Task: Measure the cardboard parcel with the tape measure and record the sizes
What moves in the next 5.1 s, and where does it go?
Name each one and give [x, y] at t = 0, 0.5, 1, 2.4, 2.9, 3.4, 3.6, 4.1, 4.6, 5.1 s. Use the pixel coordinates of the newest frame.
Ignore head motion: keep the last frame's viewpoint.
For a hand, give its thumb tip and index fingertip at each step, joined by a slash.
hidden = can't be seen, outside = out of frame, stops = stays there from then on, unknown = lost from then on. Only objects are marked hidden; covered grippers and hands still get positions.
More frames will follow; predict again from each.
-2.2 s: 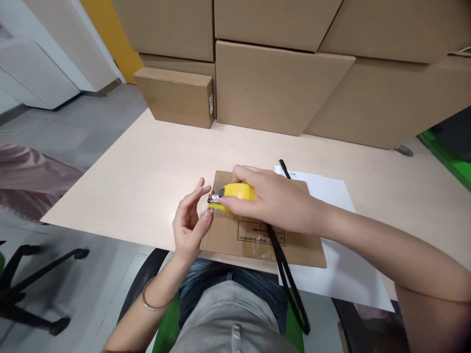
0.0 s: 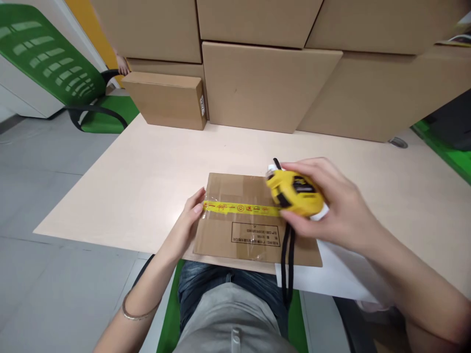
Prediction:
taped SF Express cardboard parcel: [255, 217] [263, 213] [263, 195] [267, 200] [270, 200] [246, 199] [257, 221] [266, 216] [269, 220] [269, 220]
yellow tape measure: [297, 193] [414, 217] [415, 156] [383, 192] [392, 181] [315, 166] [296, 151] [286, 147] [260, 147] [336, 162]
left hand: [198, 206]/[208, 190] [202, 205]/[215, 181] [211, 225]/[207, 168] [211, 232]/[212, 185] [212, 236]/[204, 176] [218, 266]/[202, 199] [229, 315]/[238, 249] [243, 198]/[246, 137] [240, 191]/[242, 144] [243, 191]/[259, 160]
right hand: [280, 207]/[278, 169] [427, 201]/[363, 193] [452, 115]/[364, 147] [355, 195]/[349, 185] [360, 188]/[350, 174] [290, 165]/[290, 156] [277, 144]/[278, 139] [269, 140]/[275, 135] [242, 157]/[241, 146] [313, 169]/[316, 155]

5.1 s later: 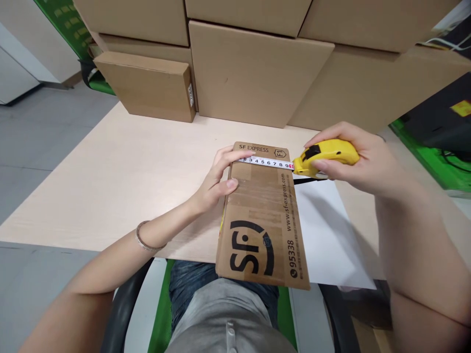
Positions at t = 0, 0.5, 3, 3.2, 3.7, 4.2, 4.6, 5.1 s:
taped SF Express cardboard parcel: [261, 216] [260, 216] [234, 217] stops
yellow tape measure: [326, 157] [325, 154] [246, 214] stops
black pen: hidden hidden [278, 170] [293, 158] [328, 172] stops
left hand: [236, 187]/[252, 155] [233, 185]/[242, 138] [226, 179]/[254, 176] [228, 178]/[252, 172] [230, 180]/[256, 179] unknown
right hand: [306, 164]/[308, 150] [304, 160]/[306, 147] [279, 181]/[296, 188] [287, 170]/[293, 180] [283, 181]/[297, 182] stops

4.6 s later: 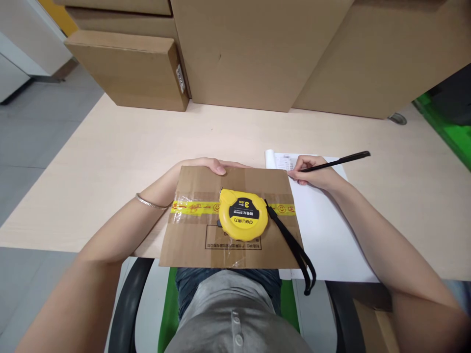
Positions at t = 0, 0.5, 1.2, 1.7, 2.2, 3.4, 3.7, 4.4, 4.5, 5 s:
black pen: [333, 163] [333, 163] [330, 159] [331, 160] [333, 161] [332, 161] [332, 161] [297, 161] [296, 162] [292, 162]
right hand: [283, 175]/[299, 174] [284, 175]/[299, 174] [287, 174]/[300, 172] [287, 175]/[300, 173] [286, 176]/[300, 174] [287, 176]/[300, 174] [287, 175]/[299, 173] [293, 168]/[305, 185] [291, 166]/[303, 184] [232, 258]/[241, 194]

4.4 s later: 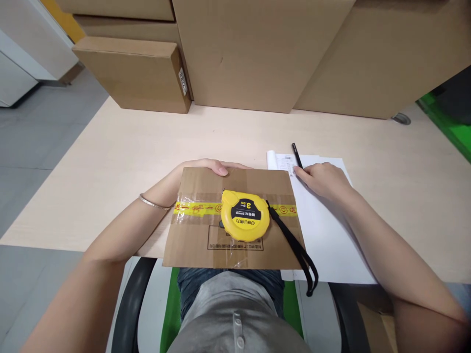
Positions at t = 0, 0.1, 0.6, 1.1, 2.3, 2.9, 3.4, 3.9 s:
yellow tape measure: [245, 216] [245, 216] [244, 218] [199, 172] [329, 185] [331, 187] [328, 187] hidden
right hand: [294, 169]/[306, 186] [293, 166]/[305, 185] [233, 257]/[242, 194] [177, 183]/[183, 180] [319, 185]/[307, 185] [313, 186]/[301, 188] [310, 189]/[313, 203] unknown

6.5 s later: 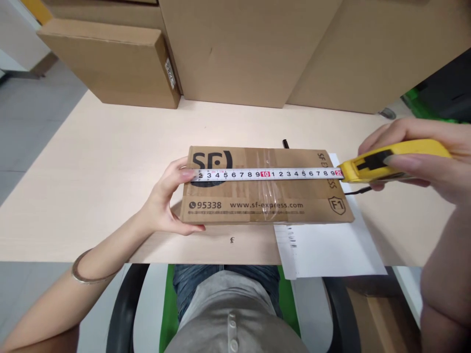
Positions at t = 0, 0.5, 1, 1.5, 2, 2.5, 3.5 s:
taped SF Express cardboard parcel: [263, 186] [263, 186] [262, 187] [238, 208] [252, 212] [259, 212] [251, 209]
yellow tape measure: hidden hidden [372, 147] [279, 122] [262, 118] [256, 118] [325, 122]
left hand: [199, 236]/[192, 175] [198, 236]/[192, 175] [200, 237]/[162, 153] [205, 310]/[195, 233] [220, 183]/[224, 111] [227, 181]/[226, 119] [224, 175]/[214, 112]

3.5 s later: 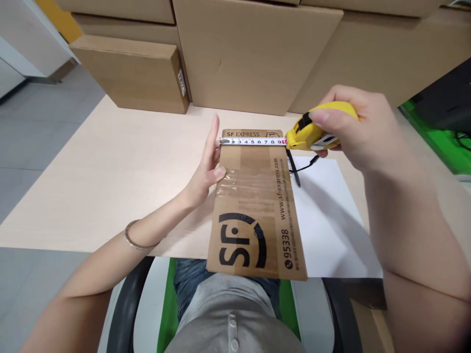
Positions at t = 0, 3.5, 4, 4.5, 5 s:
taped SF Express cardboard parcel: [255, 204] [245, 210] [247, 213] stops
yellow tape measure: [322, 127] [247, 219] stops
black pen: [293, 167] [336, 170] stops
left hand: [231, 172]/[223, 117] [240, 172]/[258, 174] [239, 167]/[252, 173] [248, 165]/[258, 172] [248, 165]/[258, 171]
right hand: [300, 117]/[326, 123] [287, 172]/[302, 173] [291, 175]/[303, 176] stops

